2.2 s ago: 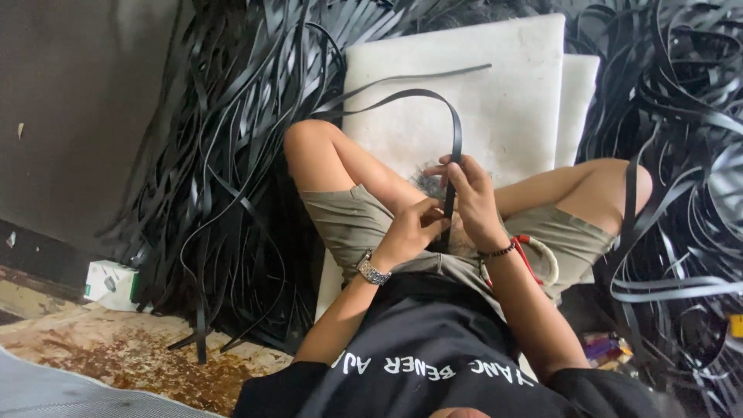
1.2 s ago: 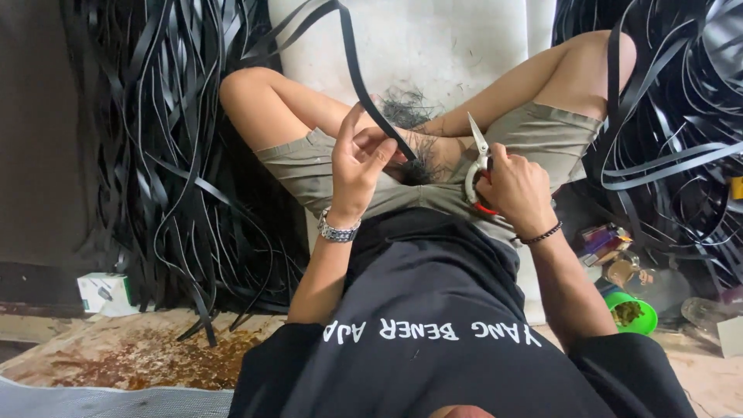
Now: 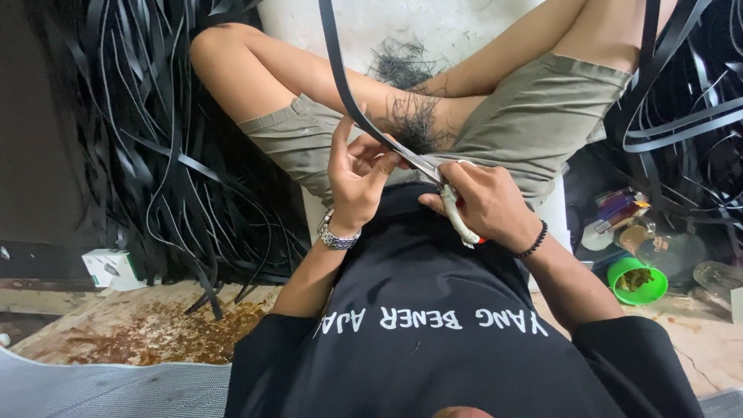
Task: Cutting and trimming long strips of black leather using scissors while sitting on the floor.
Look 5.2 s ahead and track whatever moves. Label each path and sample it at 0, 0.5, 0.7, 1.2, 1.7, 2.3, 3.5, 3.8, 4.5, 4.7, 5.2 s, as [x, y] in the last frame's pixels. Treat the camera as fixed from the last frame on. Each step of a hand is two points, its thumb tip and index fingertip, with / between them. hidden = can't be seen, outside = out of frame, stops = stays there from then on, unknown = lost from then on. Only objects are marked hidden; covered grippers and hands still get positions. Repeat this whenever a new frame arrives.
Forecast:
long black leather strip: [339, 72] [349, 75] [361, 76] [362, 72] [366, 68] [366, 69] [313, 79] [311, 80] [333, 83] stops
scissors with white and red handles: [442, 186] [446, 188] [447, 188] [446, 188] [453, 181] [456, 174] [454, 195] [453, 196] [451, 189] [449, 188] [465, 180]
left hand: [397, 155]/[358, 108] [402, 161]/[367, 112] [409, 168]/[376, 118] [410, 170]/[380, 119] [418, 167]/[388, 118] [407, 155]/[384, 110] [399, 154]/[356, 100] [399, 154]/[356, 100] [412, 168]/[378, 113] [417, 168]/[384, 114] [422, 171]/[390, 115]
right hand: [423, 198]/[440, 174] [424, 204]/[443, 177] [426, 200]/[443, 176] [428, 196]/[445, 182] [435, 187]/[440, 178] [438, 174]/[440, 169] [437, 198]/[447, 179] [445, 199]/[449, 183] [439, 191]/[450, 179] [437, 191]/[448, 180] [443, 188]/[448, 184]

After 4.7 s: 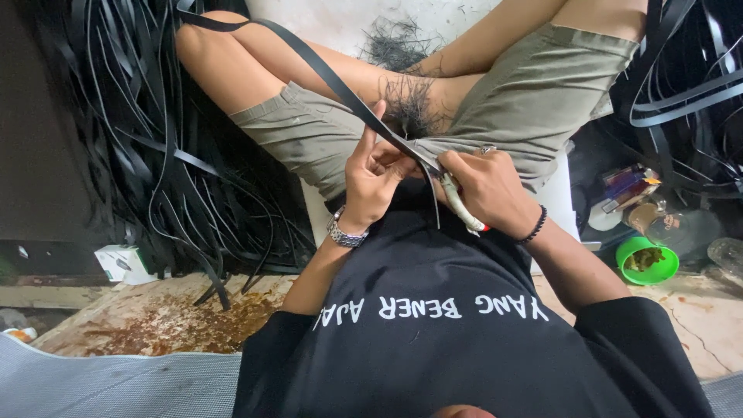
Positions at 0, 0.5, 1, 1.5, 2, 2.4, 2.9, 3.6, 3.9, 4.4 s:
long black leather strip: [326, 74] [327, 75] [313, 78] [324, 79] [331, 80] [325, 82] [331, 82] [323, 91] [326, 91] [333, 94]
scissors with white and red handles: [443, 176] [458, 168] [479, 157] [448, 175] [445, 173] [447, 169] [465, 173] [445, 175] [444, 174] [456, 166]
left hand: [413, 157]/[377, 104] [418, 161]/[383, 104] [379, 133]/[341, 78] [405, 147]/[367, 95] [411, 153]/[376, 101] [411, 151]/[372, 98] [387, 130]/[356, 84] [399, 144]/[357, 96] stops
right hand: [434, 181]/[445, 169] [438, 177]/[444, 173] [462, 163]/[467, 156] [441, 178]/[448, 167] [437, 173]/[446, 162] [439, 166]/[446, 158] [449, 175]/[457, 170] [437, 178]/[446, 168] [440, 176]/[448, 165] [442, 169]/[456, 161]

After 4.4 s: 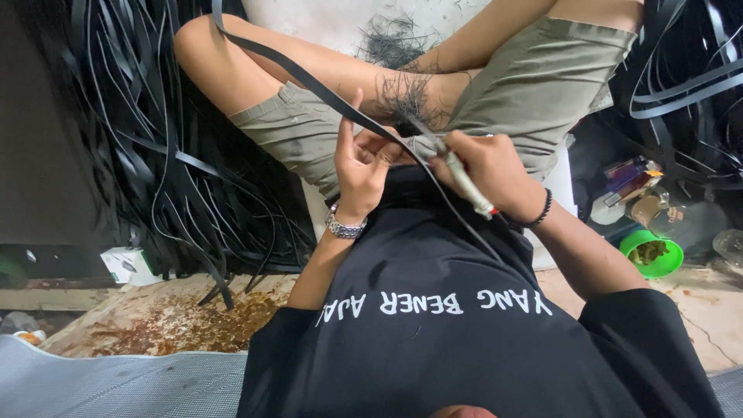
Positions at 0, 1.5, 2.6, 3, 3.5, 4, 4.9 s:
long black leather strip: [325, 93] [334, 98] [324, 109] [328, 115] [332, 114] [338, 112] [342, 103]
scissors with white and red handles: [450, 161] [440, 169] [458, 171] [446, 174] [441, 172] [437, 170] [485, 160]
left hand: [395, 142]/[353, 92] [402, 149]/[362, 102] [374, 132]/[338, 92] [384, 141]/[353, 103] [395, 148]/[365, 110] [399, 151]/[370, 112] [377, 131]/[351, 89]
right hand: [437, 164]/[450, 156] [432, 175]/[443, 164] [441, 182]/[449, 153] [438, 174]/[449, 168] [434, 173]/[444, 164] [426, 175]/[442, 165] [475, 170]/[487, 150]

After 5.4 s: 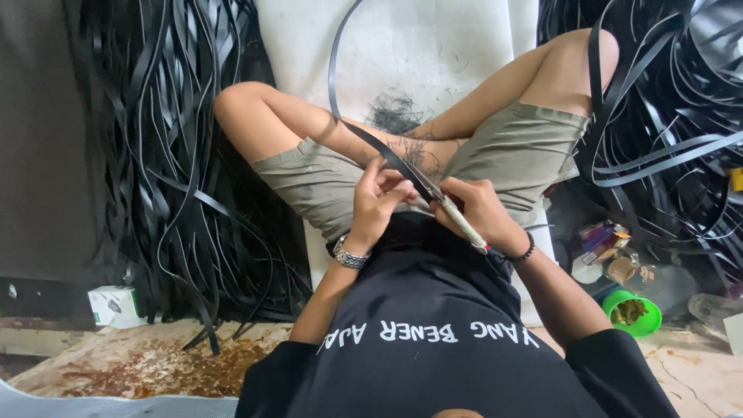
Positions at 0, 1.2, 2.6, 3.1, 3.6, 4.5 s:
long black leather strip: [387, 152] [364, 151] [382, 161] [374, 163] [374, 166] [387, 179]
left hand: [408, 185]/[392, 152] [395, 174]/[373, 143] [409, 191]/[387, 151] [381, 172]/[351, 135] [392, 179]/[365, 144] [405, 194]/[383, 154]

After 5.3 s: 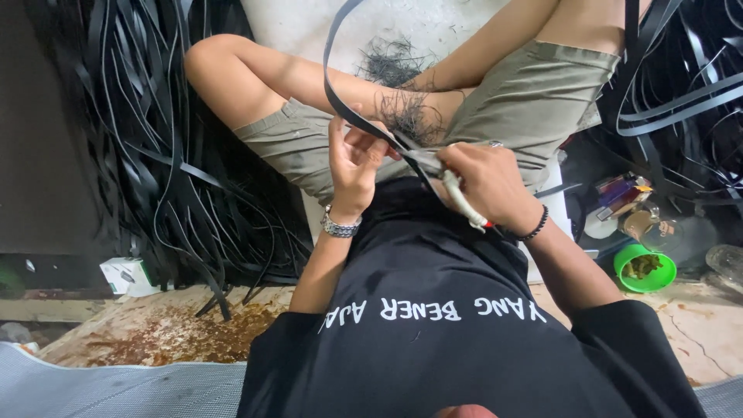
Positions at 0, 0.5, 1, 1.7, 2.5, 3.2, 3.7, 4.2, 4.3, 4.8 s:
long black leather strip: [383, 136] [392, 143] [398, 148] [407, 153] [400, 145] [416, 164] [426, 173] [429, 175] [431, 175] [415, 165]
scissors with white and red handles: [447, 176] [442, 177] [442, 175] [448, 170] [462, 175] [438, 172] [438, 172] [462, 142] [470, 142] [457, 167]
left hand: [385, 142]/[357, 104] [392, 149]/[357, 110] [401, 154]/[367, 111] [407, 159]/[379, 115] [368, 129]/[338, 91] [399, 148]/[372, 108] [405, 153]/[383, 110] [410, 157]/[385, 114] [412, 159]/[385, 116] [370, 125]/[357, 95]
right hand: [436, 179]/[444, 163] [444, 176]/[450, 175] [447, 173]/[448, 170] [436, 173]/[447, 164] [457, 180]/[465, 169] [442, 165]/[438, 166] [441, 166]/[439, 166] [437, 144]/[451, 150] [446, 141]/[457, 164] [431, 173]/[445, 174]

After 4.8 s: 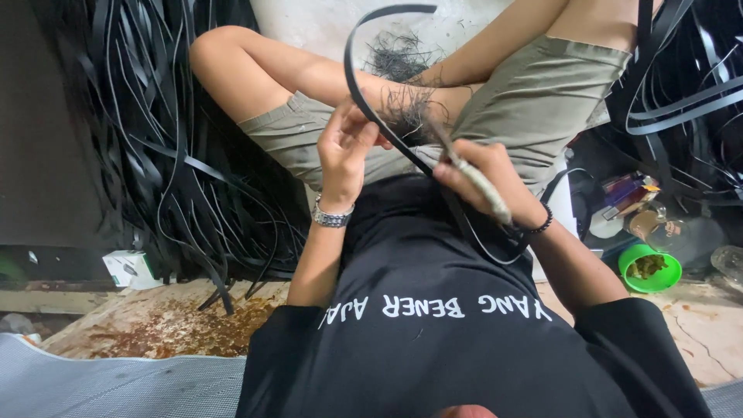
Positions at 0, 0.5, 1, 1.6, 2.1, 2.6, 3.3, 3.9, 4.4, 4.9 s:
long black leather strip: [419, 164] [431, 172] [435, 175] [428, 173] [429, 166] [441, 174] [425, 171] stops
scissors with white and red handles: [462, 166] [443, 172] [444, 169] [470, 197] [462, 175] [484, 151] [444, 172] [450, 174] [443, 168] [440, 166]
left hand: [375, 123]/[363, 94] [394, 138]/[371, 104] [411, 147]/[387, 108] [373, 118]/[341, 85] [407, 144]/[385, 108] [366, 118]/[348, 86] [389, 137]/[366, 101] [394, 144]/[370, 106] [404, 146]/[384, 109] [408, 149]/[388, 109]
right hand: [436, 172]/[449, 173] [443, 171]/[444, 166] [454, 161]/[448, 163] [438, 206]/[459, 189] [445, 185]/[453, 159] [462, 159]/[458, 150] [439, 173]/[445, 167] [444, 176]/[451, 169] [440, 167]/[448, 164] [446, 156]/[447, 160]

